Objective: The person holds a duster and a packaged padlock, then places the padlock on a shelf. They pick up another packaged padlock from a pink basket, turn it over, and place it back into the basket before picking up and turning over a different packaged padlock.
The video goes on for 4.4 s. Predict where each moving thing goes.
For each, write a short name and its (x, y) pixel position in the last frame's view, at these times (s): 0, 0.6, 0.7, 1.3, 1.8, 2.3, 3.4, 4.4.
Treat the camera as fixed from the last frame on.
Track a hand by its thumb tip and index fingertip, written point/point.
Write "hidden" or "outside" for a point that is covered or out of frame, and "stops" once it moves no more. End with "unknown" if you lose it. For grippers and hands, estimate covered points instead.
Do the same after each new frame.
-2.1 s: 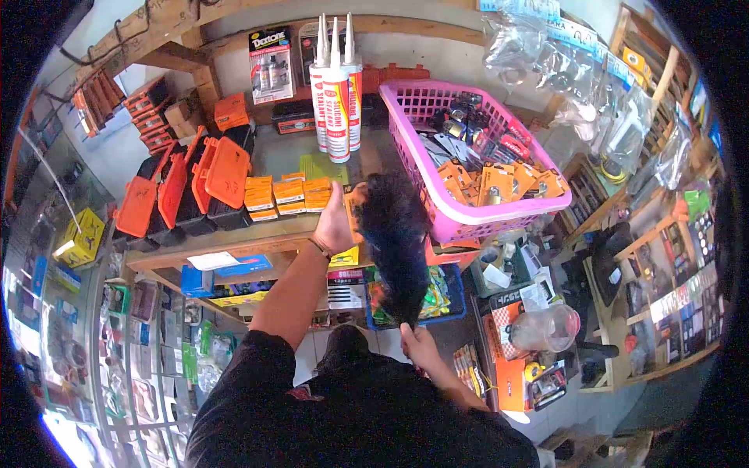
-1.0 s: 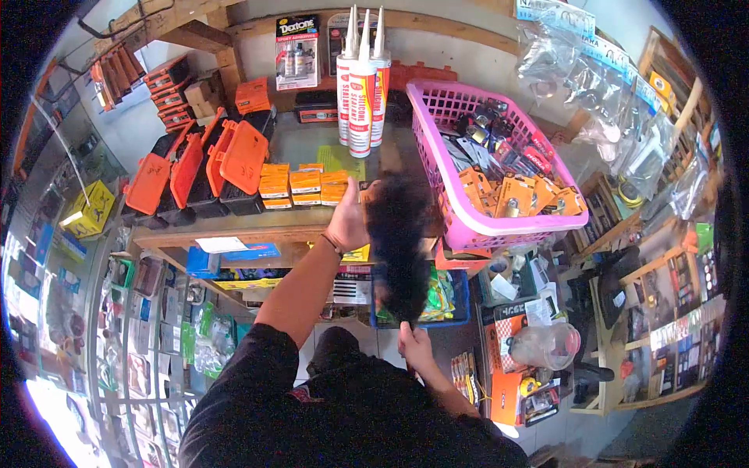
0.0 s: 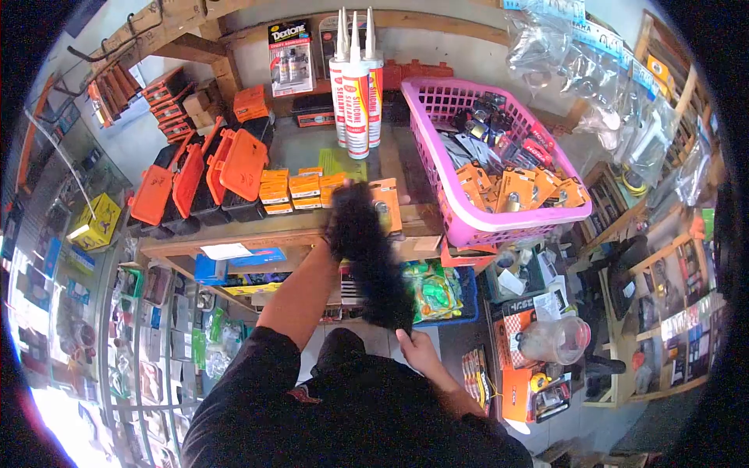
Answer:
black feather duster: (370, 260) (360, 261) (405, 247) (407, 245) (386, 249) (366, 265) (366, 261) (409, 251)
brass padlock on orange card: (384, 208) (377, 209) (367, 210) (365, 209) (371, 210) (377, 210) (383, 208) (369, 214)

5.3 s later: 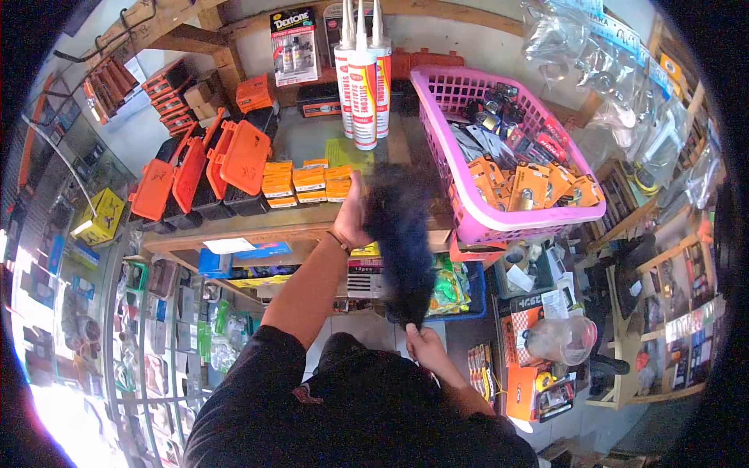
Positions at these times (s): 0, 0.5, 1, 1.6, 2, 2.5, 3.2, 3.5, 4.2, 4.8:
black feather duster: (401, 246) (420, 243) (402, 250) (361, 270) (309, 292) (294, 300) (317, 273) (297, 293) (280, 291) (298, 265)
brass padlock on orange card: (377, 207) (377, 206) (336, 220) (279, 240) (254, 245) (228, 252) (222, 266) hidden hidden (229, 285)
left hand: (350, 173)/(394, 174) (350, 171)/(399, 175) (355, 172)/(398, 177) (249, 207)/(295, 196) (199, 242)/(236, 222) (190, 246)/(226, 225) (187, 253)/(218, 225) (179, 253)/(208, 232) (170, 265)/(202, 237) (207, 269)/(232, 258)
right hand: (412, 323)/(414, 345) (414, 323)/(415, 347) (410, 330)/(412, 351) (378, 356)/(383, 378) (348, 362)/(362, 383) (341, 364)/(357, 378) (336, 358)/(355, 373) (336, 363)/(353, 378) (327, 357)/(349, 370) (325, 343)/(338, 367)

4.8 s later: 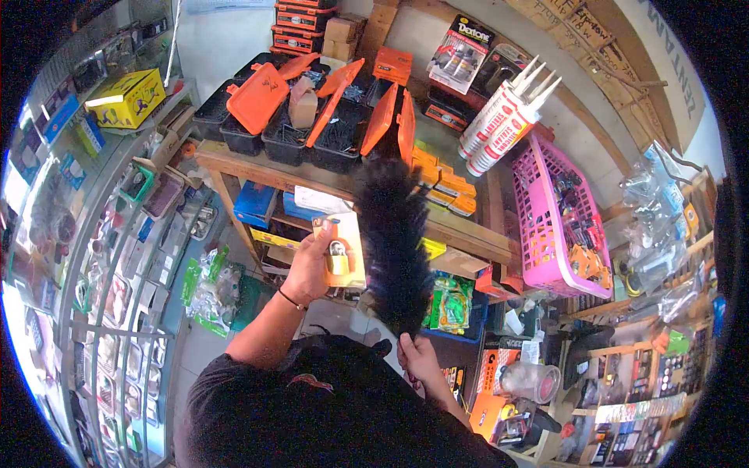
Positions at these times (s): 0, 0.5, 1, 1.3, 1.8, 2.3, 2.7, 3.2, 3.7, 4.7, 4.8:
black feather duster: (394, 252) (333, 280) (308, 284) (287, 298) (267, 292) (265, 272) (263, 282) (258, 277) (249, 301) (257, 293) (253, 315)
brass padlock on orange card: (341, 250) (301, 249) (260, 247) (235, 246) (215, 268) (196, 291) (190, 296) (182, 298) hidden hidden (196, 275)
left hand: (325, 223)/(350, 222) (301, 236)/(321, 224) (234, 233)/(279, 213) (196, 256)/(240, 226) (162, 277)/(206, 231) (158, 280)/(192, 231) (158, 284)/(186, 237) (151, 290)/(182, 243) (152, 286)/(177, 245) (146, 290)/(177, 240) (158, 280)/(192, 238)
right hand: (402, 334)/(401, 359) (375, 357)/(386, 371) (364, 350)/(372, 362) (354, 352)/(366, 358) (340, 345)/(359, 352) (339, 335)/(358, 345) (338, 336)/(356, 348) (337, 335)/(342, 346) (333, 342)/(343, 352) (337, 344)/(343, 357) (344, 345)/(350, 356)

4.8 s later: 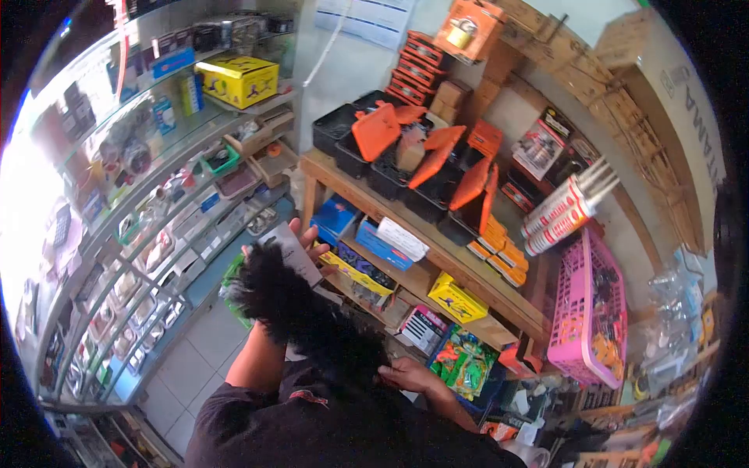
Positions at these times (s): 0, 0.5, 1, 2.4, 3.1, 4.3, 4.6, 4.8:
black feather duster: (304, 314) (367, 315) (446, 334) (476, 351) (443, 334) (455, 322) (454, 327) (470, 327)
brass padlock on orange card: (290, 254) (389, 254) (462, 285) (486, 328) (487, 297) (452, 282) (459, 282) (464, 283)
left hand: (250, 243)/(301, 222) (349, 234)/(403, 231) (451, 253)/(492, 271) (504, 293)/(523, 306) (475, 275)/(502, 286) (451, 242)/(484, 254) (459, 246)/(497, 259) (455, 242)/(497, 258)
right hand: (378, 367)/(378, 380) (408, 388)/(409, 401) (431, 413)/(419, 429) (451, 415)/(437, 431) (442, 406)/(431, 426) (431, 398)/(421, 416) (429, 399)/(418, 417) (435, 402)/(424, 418)

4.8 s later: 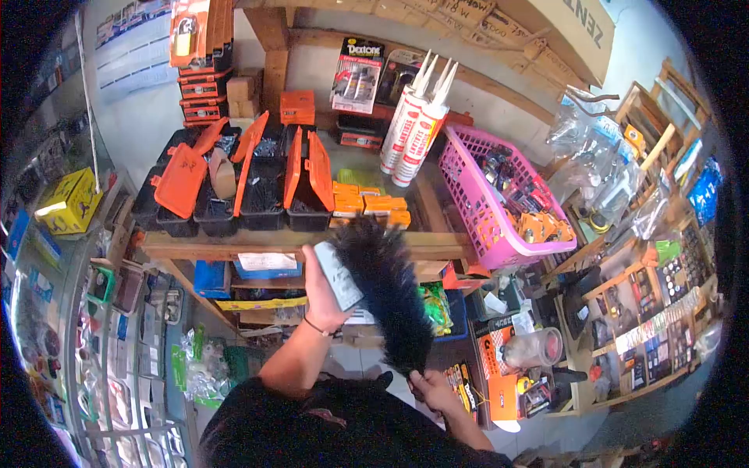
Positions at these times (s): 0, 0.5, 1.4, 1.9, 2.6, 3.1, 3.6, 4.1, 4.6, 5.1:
black feather duster: (387, 292) (372, 282) (348, 295) (345, 298) (380, 280) (371, 297) (336, 319) (325, 334) (348, 324) (359, 321)
brass padlock on orange card: (338, 276) (322, 267) (341, 235) (318, 231) (327, 269) (318, 280) (323, 268) (315, 279) (333, 267) hidden
left hand: (302, 245)/(357, 229) (299, 237)/(337, 218) (303, 230)/(353, 215) (272, 235)/(332, 213) (292, 243)/(337, 223) (292, 250)/(342, 230) (277, 252)/(325, 234) (268, 262)/(325, 239) (295, 263)/(340, 246) (298, 264)/(349, 249)

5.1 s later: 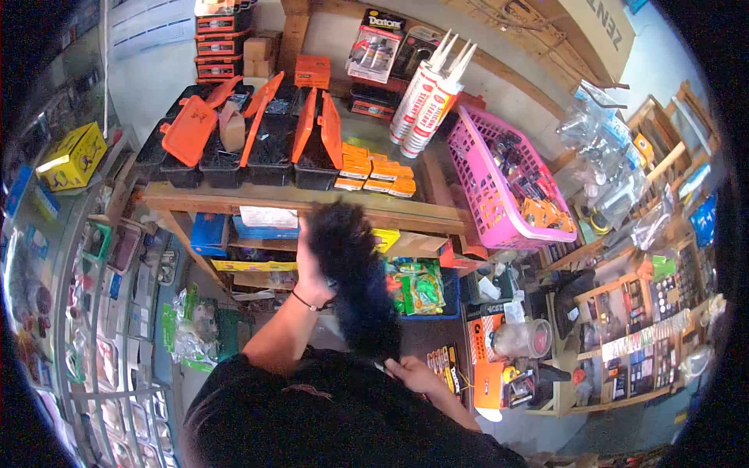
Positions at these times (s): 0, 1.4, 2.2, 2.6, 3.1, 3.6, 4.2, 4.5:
black feather duster: (356, 283) (335, 284) (463, 205) (450, 168) (447, 176) (376, 202) stops
brass padlock on orange card: hidden (333, 230) (300, 302) (296, 305) (301, 311) (308, 286) (161, 138) outside
left hand: (301, 216)/(354, 206) (311, 223)/(346, 212) (294, 285)/(300, 285) (289, 296)/(287, 289) (294, 301)/(291, 295) (300, 269)/(296, 258) (207, 263)/(190, 222) (242, 269)/(237, 237)
right hand: (389, 359)/(395, 375) (392, 345)/(399, 365) (457, 272)/(452, 277) (453, 216)/(458, 203) (458, 225)/(470, 206) (317, 315)/(289, 262) (211, 185)/(133, 122) unknown

